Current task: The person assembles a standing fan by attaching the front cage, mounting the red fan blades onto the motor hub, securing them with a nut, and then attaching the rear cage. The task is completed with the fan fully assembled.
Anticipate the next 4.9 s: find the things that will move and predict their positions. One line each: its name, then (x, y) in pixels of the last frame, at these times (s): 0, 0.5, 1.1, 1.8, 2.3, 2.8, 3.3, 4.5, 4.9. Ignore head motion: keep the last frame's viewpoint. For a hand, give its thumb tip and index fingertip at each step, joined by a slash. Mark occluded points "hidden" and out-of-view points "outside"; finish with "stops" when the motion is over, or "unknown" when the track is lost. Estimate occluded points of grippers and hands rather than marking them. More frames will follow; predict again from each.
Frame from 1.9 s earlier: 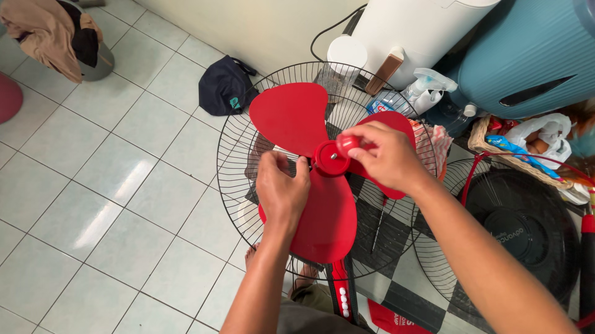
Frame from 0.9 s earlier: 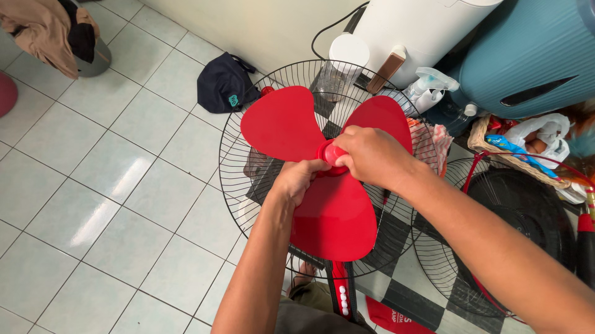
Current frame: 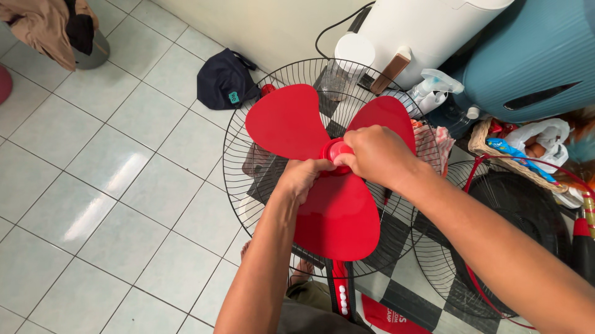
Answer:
right hand: (335, 161)/(355, 152) (342, 161)/(347, 151) (340, 161)/(347, 152) (343, 152)/(344, 137) (337, 163)/(355, 151) (345, 168)/(348, 157) (355, 167)/(337, 153) (355, 163)/(349, 155) (348, 169)/(353, 153)

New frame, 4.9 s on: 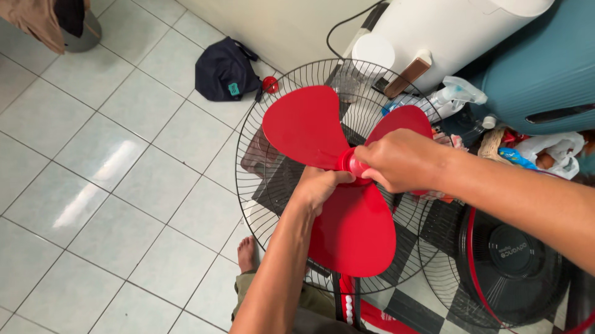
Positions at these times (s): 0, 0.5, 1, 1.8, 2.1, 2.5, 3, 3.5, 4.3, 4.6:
right hand: (365, 178)/(371, 161) (359, 172)/(372, 159) (375, 158)/(376, 147) (372, 172)/(365, 160) (367, 172)/(372, 160) (365, 172)/(366, 153) (359, 167)/(364, 155) (365, 170)/(366, 149) (373, 167)/(369, 160) (357, 173)/(373, 153)

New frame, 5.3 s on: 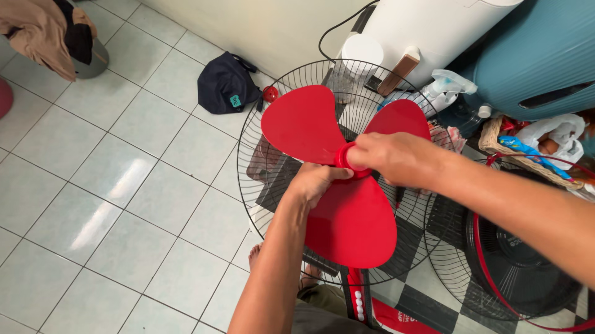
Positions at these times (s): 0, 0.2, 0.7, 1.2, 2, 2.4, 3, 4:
right hand: (371, 166)/(356, 160) (362, 171)/(363, 152) (357, 165)/(372, 154) (355, 161)/(366, 153) (358, 170)/(368, 151) (366, 172)/(352, 157) stops

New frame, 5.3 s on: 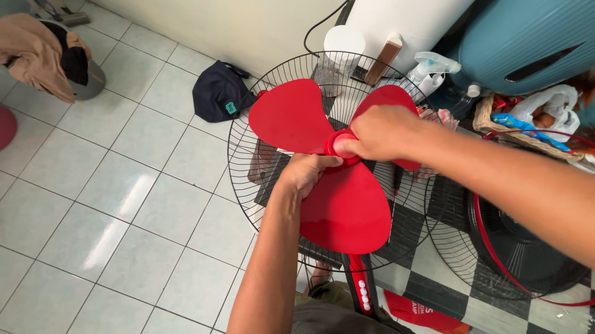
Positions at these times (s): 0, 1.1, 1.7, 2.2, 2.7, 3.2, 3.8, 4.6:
right hand: (342, 155)/(365, 142) (356, 153)/(353, 143) (349, 158)/(349, 142) (352, 157)/(346, 146) (349, 159)/(338, 152) (343, 156)/(337, 147) (354, 152)/(346, 141) (343, 158)/(348, 146)

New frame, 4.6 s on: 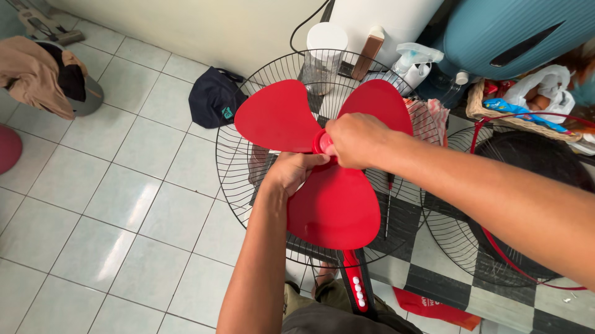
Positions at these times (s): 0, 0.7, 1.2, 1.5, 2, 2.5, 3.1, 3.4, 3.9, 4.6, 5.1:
red blade nut cap: (330, 143) (330, 144) (333, 144) (333, 145) (332, 148) (335, 146) (333, 147) (336, 143) (336, 143) (342, 147) (336, 145)
red three-blade fan propeller: (329, 147) (329, 148) (333, 148) (333, 150) (330, 154) (330, 156) (331, 154) (331, 149) (336, 146) (341, 150) (335, 148)
left hand: (327, 157)/(326, 138) (327, 159)/(328, 141) (330, 159)/(330, 144) (330, 160)/(329, 146) (329, 161)/(328, 145) (329, 163)/(326, 145) (330, 161)/(328, 149) (267, 171)/(262, 168) (221, 174)/(235, 162) (277, 176)/(265, 160) (336, 181)/(311, 148)
right hand: (333, 154)/(338, 142) (338, 153)/(329, 143) (322, 144)/(347, 144) (326, 150)/(346, 143) (332, 158)/(343, 140) (331, 134)/(355, 133) (334, 151)/(345, 137) (357, 124)/(348, 104) (382, 171)/(390, 185) (353, 153)/(349, 129) (342, 153)/(347, 138)

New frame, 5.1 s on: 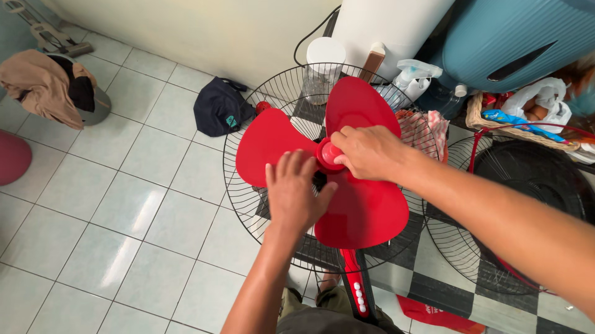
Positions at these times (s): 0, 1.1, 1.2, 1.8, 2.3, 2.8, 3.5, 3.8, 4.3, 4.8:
red three-blade fan propeller: (332, 156) (326, 163) (320, 163) (293, 155) stops
thin red cage rim ring: (548, 210) (548, 210) (548, 210) (523, 216) (560, 206) (558, 205) (545, 200) (556, 204) outside outside
black wire front cage with round badge: (509, 213) (509, 213) (509, 213) (509, 213) (509, 213) (524, 203) (498, 200) (496, 200) (478, 233) (475, 266)
left hand: (332, 189)/(307, 156) (328, 188)/(314, 150) (334, 192)/(315, 154) (410, 294)/(417, 281) (405, 224)/(394, 222) (408, 211)/(395, 207) (432, 212)/(420, 200) (503, 232)/(509, 225) (544, 242)/(556, 226) (555, 202)/(559, 194)
right hand: (337, 161)/(343, 146) (341, 166)/(347, 153) (369, 177)/(373, 160) (470, 257)/(476, 258) (530, 271)/(545, 269) (551, 276)/outside (546, 272)/(527, 281) (575, 286)/(550, 289) outside outside

